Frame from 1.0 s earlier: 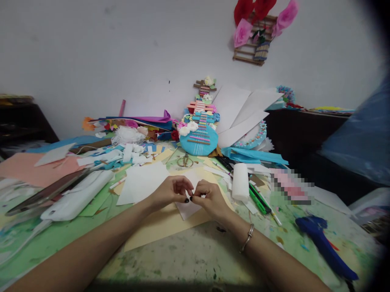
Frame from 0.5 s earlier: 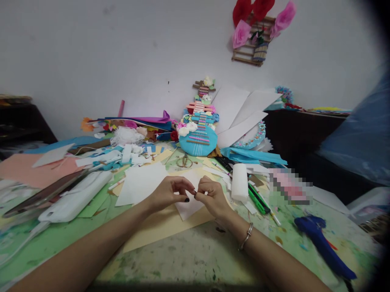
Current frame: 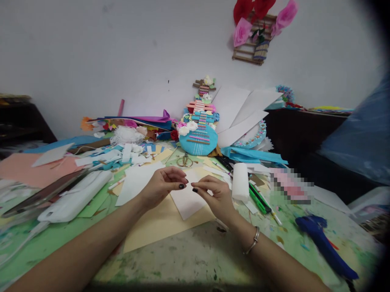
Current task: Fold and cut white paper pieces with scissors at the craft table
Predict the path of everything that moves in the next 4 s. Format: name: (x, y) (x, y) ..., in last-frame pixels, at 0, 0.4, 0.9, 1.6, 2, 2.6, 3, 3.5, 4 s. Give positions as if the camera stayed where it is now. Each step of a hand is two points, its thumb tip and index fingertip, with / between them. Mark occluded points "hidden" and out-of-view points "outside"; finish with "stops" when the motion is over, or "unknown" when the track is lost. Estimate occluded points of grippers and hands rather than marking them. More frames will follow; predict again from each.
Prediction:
left hand: (186, 186)/(185, 176) (189, 191)/(189, 181) (191, 197)/(191, 186) (191, 196)/(192, 185) (189, 191)/(188, 181) (190, 192)/(189, 182) (191, 194)/(190, 184) stops
right hand: (196, 188)/(191, 186) (196, 189)/(190, 189) (199, 194)/(198, 199) (202, 191)/(201, 195) (198, 187)/(195, 189) (199, 187)/(195, 190) stops

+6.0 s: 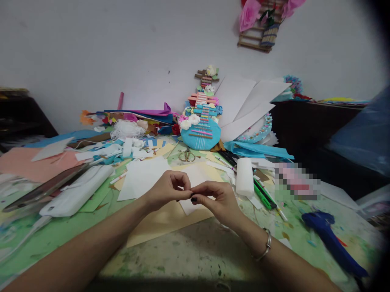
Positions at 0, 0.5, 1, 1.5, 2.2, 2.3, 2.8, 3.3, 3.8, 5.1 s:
left hand: (195, 195)/(187, 194) (194, 193)/(188, 195) (193, 194)/(187, 195) (194, 192)/(187, 194) (196, 188)/(189, 189) (197, 190)/(190, 191) (198, 188)/(191, 190) (193, 176)/(191, 183) (192, 175)/(193, 182) (193, 181)/(187, 186)
right hand: (192, 198)/(190, 194) (201, 192)/(194, 195) (199, 195)/(197, 199) (204, 194)/(203, 196) (198, 192)/(194, 188) (196, 192)/(191, 190) (207, 186)/(203, 190) (193, 191)/(195, 200) (206, 180)/(203, 185) (208, 178)/(207, 180)

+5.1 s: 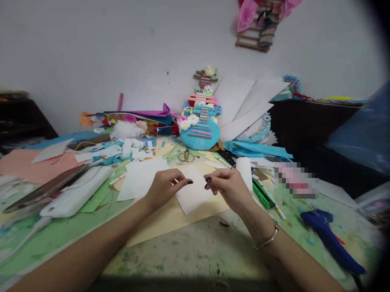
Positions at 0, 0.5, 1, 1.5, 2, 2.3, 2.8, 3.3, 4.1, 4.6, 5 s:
white paper sheet: (193, 189) (193, 189) (193, 189) (196, 184) (193, 183) (194, 183) (189, 178) (188, 176) (190, 175) (189, 177) (186, 172)
white paper sheet: (141, 178) (139, 177) (138, 176) (134, 172) (129, 170) stops
left hand: (191, 180)/(186, 185) (178, 175)/(176, 168) (177, 175)/(171, 174) (172, 171)/(171, 159) (172, 175)/(176, 168) (183, 205)/(187, 190) (186, 202)/(189, 191) (181, 194)/(190, 189) (179, 186)/(180, 188) (178, 189)/(173, 190) (175, 189)/(171, 189)
right hand: (206, 178)/(205, 180) (217, 239)/(210, 243) (204, 180)/(204, 179) (210, 176)/(209, 174) (206, 178)/(203, 180) (217, 183)/(208, 183) (212, 190)/(207, 190) (208, 180)/(207, 179) (206, 185)/(204, 184) (207, 184)/(205, 185) (206, 183)/(203, 181)

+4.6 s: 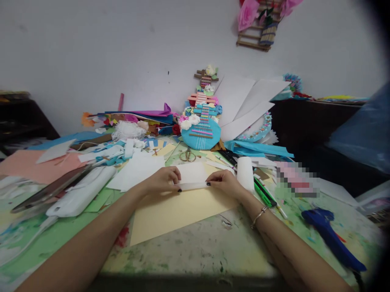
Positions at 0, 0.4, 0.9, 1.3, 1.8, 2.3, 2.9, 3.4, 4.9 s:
left hand: (181, 188)/(175, 189) (177, 188)/(173, 189) (174, 187)/(171, 188) (172, 187)/(170, 186) (175, 191)/(168, 188) (175, 190)/(168, 191) (172, 191)/(167, 189) (170, 189)/(176, 189) (191, 208)/(195, 197)
right hand: (209, 183)/(207, 184) (207, 182)/(205, 181) (208, 183)/(210, 185) (208, 182)/(213, 186) (208, 183)/(213, 185) (207, 183)/(212, 185) (207, 183)/(212, 186) (209, 183)/(212, 185) (194, 203)/(191, 191)

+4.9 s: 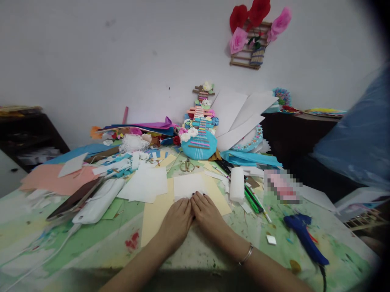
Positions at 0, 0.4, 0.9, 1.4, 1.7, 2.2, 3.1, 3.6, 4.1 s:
left hand: (190, 215)/(193, 205) (191, 215)/(192, 202) (192, 215)/(192, 201) (189, 214)/(183, 210) (188, 214)/(180, 210) (186, 214)/(185, 205) (186, 213)/(180, 208) (182, 211)/(179, 208) (182, 211)/(179, 208)
right hand: (193, 210)/(190, 200) (195, 212)/(192, 200) (201, 210)/(199, 198) (207, 207)/(203, 201) (210, 206)/(206, 204) (192, 213)/(187, 201) (204, 203)/(207, 192) (203, 205)/(199, 197) (208, 201)/(206, 200)

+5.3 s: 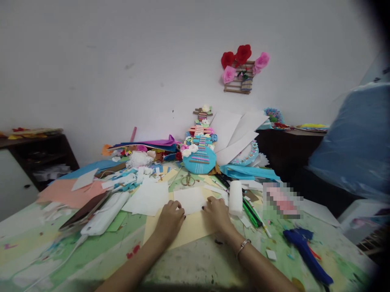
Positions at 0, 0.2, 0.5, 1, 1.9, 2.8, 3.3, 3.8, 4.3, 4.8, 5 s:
white paper sheet: (190, 200) (189, 199) (192, 199) (190, 198) (189, 215) (184, 215) (185, 218) (188, 211) (187, 213) (184, 222) (184, 223)
left hand: (182, 214)/(184, 217) (187, 210)/(185, 213) (191, 206)/(189, 201) (191, 206)/(188, 208) (191, 200)/(190, 187) (186, 197)/(183, 197) (186, 203)/(184, 200) (185, 198)/(183, 198) (183, 197)/(183, 197) (186, 194)/(184, 200) (187, 193)/(183, 202)
right hand: (208, 207)/(208, 205) (208, 207)/(205, 197) (206, 207)/(205, 194) (204, 203)/(204, 203) (201, 204)/(200, 187) (207, 194)/(207, 187) (208, 202)/(204, 192) (207, 198)/(204, 190) (194, 205)/(197, 207) (191, 204)/(191, 209) (191, 203)/(193, 210)

